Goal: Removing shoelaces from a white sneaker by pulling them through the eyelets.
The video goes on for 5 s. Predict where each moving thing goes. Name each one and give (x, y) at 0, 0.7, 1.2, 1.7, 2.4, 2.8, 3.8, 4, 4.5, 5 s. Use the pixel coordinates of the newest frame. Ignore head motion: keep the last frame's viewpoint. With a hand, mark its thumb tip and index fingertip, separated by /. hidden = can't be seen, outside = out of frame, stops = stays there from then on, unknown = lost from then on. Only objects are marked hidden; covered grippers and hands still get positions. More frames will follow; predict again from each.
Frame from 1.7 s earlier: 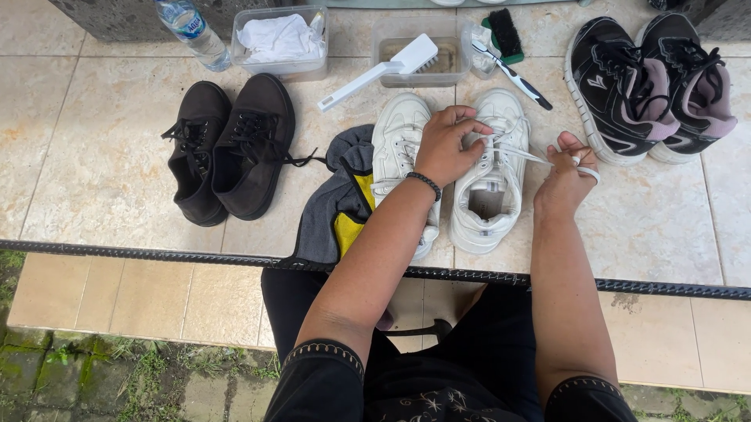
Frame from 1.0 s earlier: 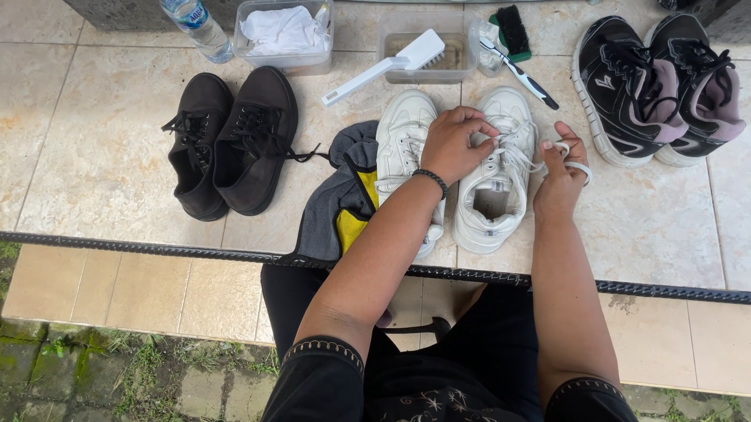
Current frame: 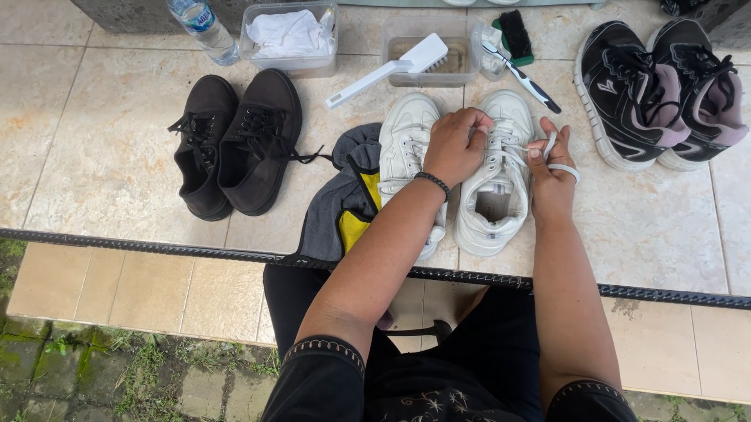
white shoelace: (521, 150) (548, 135) (528, 140) (540, 146) (574, 173) (564, 191) (527, 163) (518, 163) (514, 157) (523, 161)
left hand: (484, 129)/(488, 128) (484, 135)/(496, 132) (489, 141)/(497, 137) (490, 135)/(502, 131) (494, 139)/(503, 133) (493, 141)/(503, 138) (488, 136)/(503, 131) (487, 136)/(501, 132) (488, 136)/(502, 133) (499, 141)/(505, 136)
right hand: (533, 148)/(528, 151) (597, 146)/(596, 141) (552, 145)/(551, 150) (579, 141)/(577, 137) (630, 211)/(629, 195) (617, 221)/(598, 204) (510, 179)/(513, 156) (514, 182)/(519, 180) (501, 177)/(503, 162) (537, 158)/(538, 158)

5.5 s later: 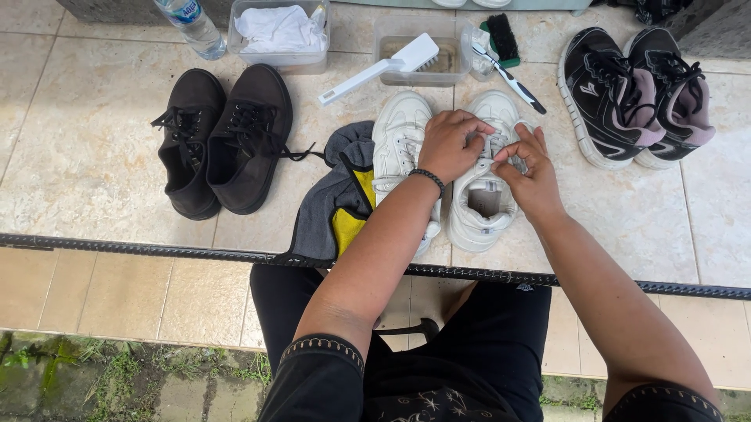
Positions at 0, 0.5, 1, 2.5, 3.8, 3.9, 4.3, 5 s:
white shoelace: (500, 155) (498, 149) (493, 147) (502, 140) (509, 139) (511, 144) (510, 142) (515, 139)
right hand: (496, 168)/(495, 160) (508, 146)/(507, 143) (497, 145)/(492, 142) (508, 135)/(509, 137) (521, 135)/(516, 133) (522, 143)/(515, 130) (515, 148)/(511, 147) (535, 138)/(531, 136)

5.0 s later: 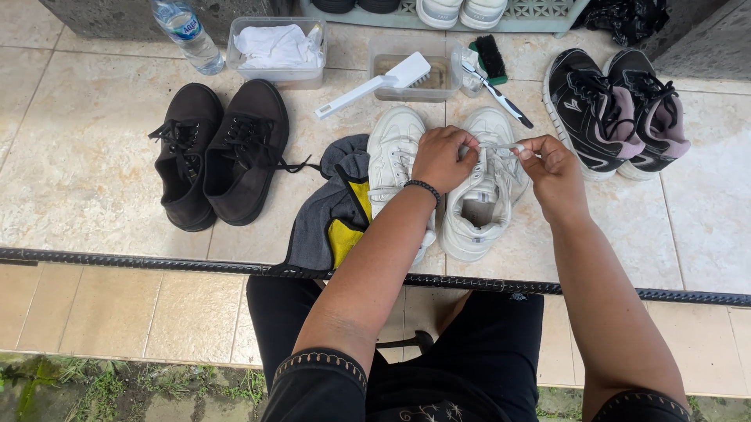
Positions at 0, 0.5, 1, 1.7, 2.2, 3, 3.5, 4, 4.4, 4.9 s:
white shoelace: (505, 151) (493, 159) (513, 149) (486, 168) (528, 154) (495, 164) (530, 152) (501, 164) stops
right hand: (524, 151)/(520, 148) (501, 165)/(498, 156) (546, 140)/(544, 144) (498, 163)/(498, 155) (559, 140)/(560, 142) (501, 163)/(497, 156) (568, 135)/(565, 137) (500, 158)/(501, 154) (534, 156)/(533, 159) (499, 160)/(514, 148)

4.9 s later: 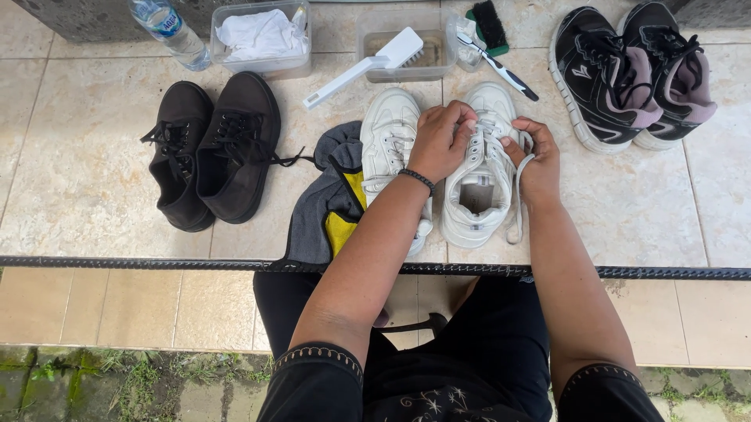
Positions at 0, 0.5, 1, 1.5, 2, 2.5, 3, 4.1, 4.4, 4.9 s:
white shoelace: (507, 138) (505, 139) (490, 132) (489, 129) (480, 128) (477, 127) (490, 130) stops
left hand: (469, 122)/(472, 121) (469, 136)/(470, 132) (441, 106)/(450, 103) (472, 136)/(470, 130) (441, 106)/(445, 107) (434, 103)/(439, 94) (463, 127)/(472, 114) (447, 109)/(443, 91) (466, 131)/(468, 128) (449, 107)/(453, 109)
right hand: (500, 138)/(516, 124) (503, 139)/(515, 124) (514, 135)/(515, 123) (516, 135)/(515, 123) (517, 135)/(515, 123) (517, 137)/(513, 126) (519, 136)/(515, 124) (506, 137)/(513, 126) (508, 135)/(510, 130) (501, 142)/(508, 142)

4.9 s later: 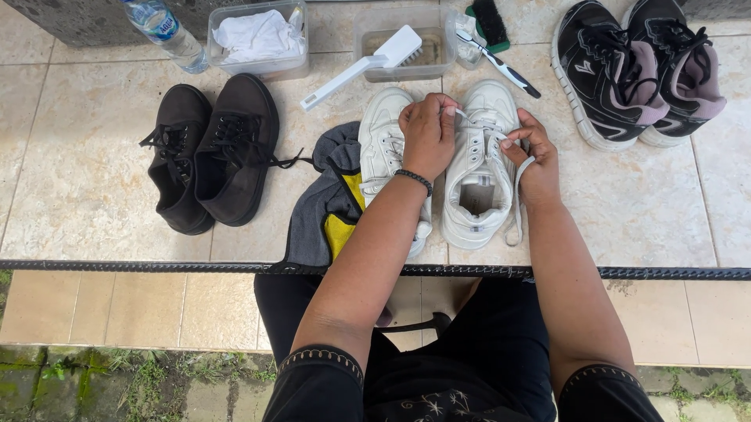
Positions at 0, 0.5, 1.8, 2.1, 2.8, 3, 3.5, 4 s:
left hand: (449, 106)/(453, 108) (466, 135)/(464, 128) (472, 140)/(469, 141) (471, 137)/(474, 118) (479, 134)/(482, 123) (476, 130)/(476, 128) (475, 119)/(476, 120) (464, 129)/(469, 124)
right hand: (503, 141)/(510, 141) (512, 138)/(506, 146) (500, 146)/(500, 141) (517, 128)/(507, 129) (495, 128)/(496, 128) (500, 129)/(501, 119) (492, 131)/(492, 128) (499, 136)/(503, 120)

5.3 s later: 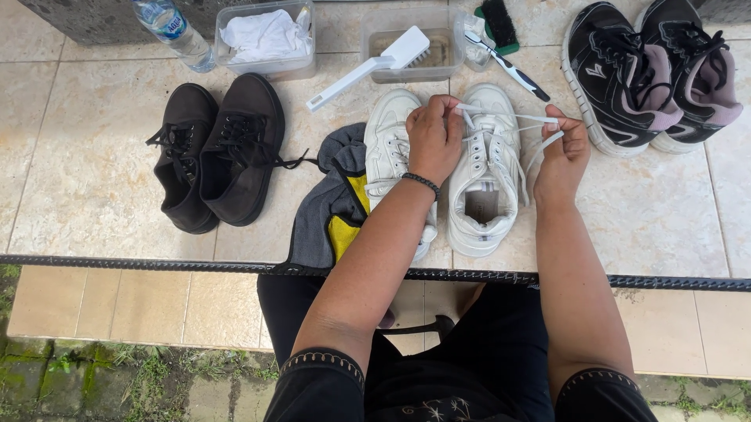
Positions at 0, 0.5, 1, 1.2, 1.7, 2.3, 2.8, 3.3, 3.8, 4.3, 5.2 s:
white shoelace: (505, 120) (493, 132) (492, 133) (490, 133) (496, 122) (516, 133) (510, 125) (508, 126) (513, 130) (517, 134) (494, 129)
left hand: (455, 111)/(455, 108) (467, 129)/(465, 123) (460, 115)/(461, 115) (449, 110)/(453, 110) (428, 103)/(435, 101) (458, 115)/(464, 101) (463, 125)/(471, 118) (460, 110)/(465, 107) (434, 103)/(442, 98) (470, 125)/(466, 116) (442, 112)/(454, 111)
right hand: (553, 122)/(550, 125) (509, 138)/(512, 124) (507, 137)/(512, 132) (505, 141)/(509, 134) (547, 128)/(547, 128) (573, 136)/(544, 153) (509, 136)/(517, 120) (505, 143)/(506, 131) (555, 127)/(556, 124) (566, 135)/(564, 137) (513, 146)/(513, 139)

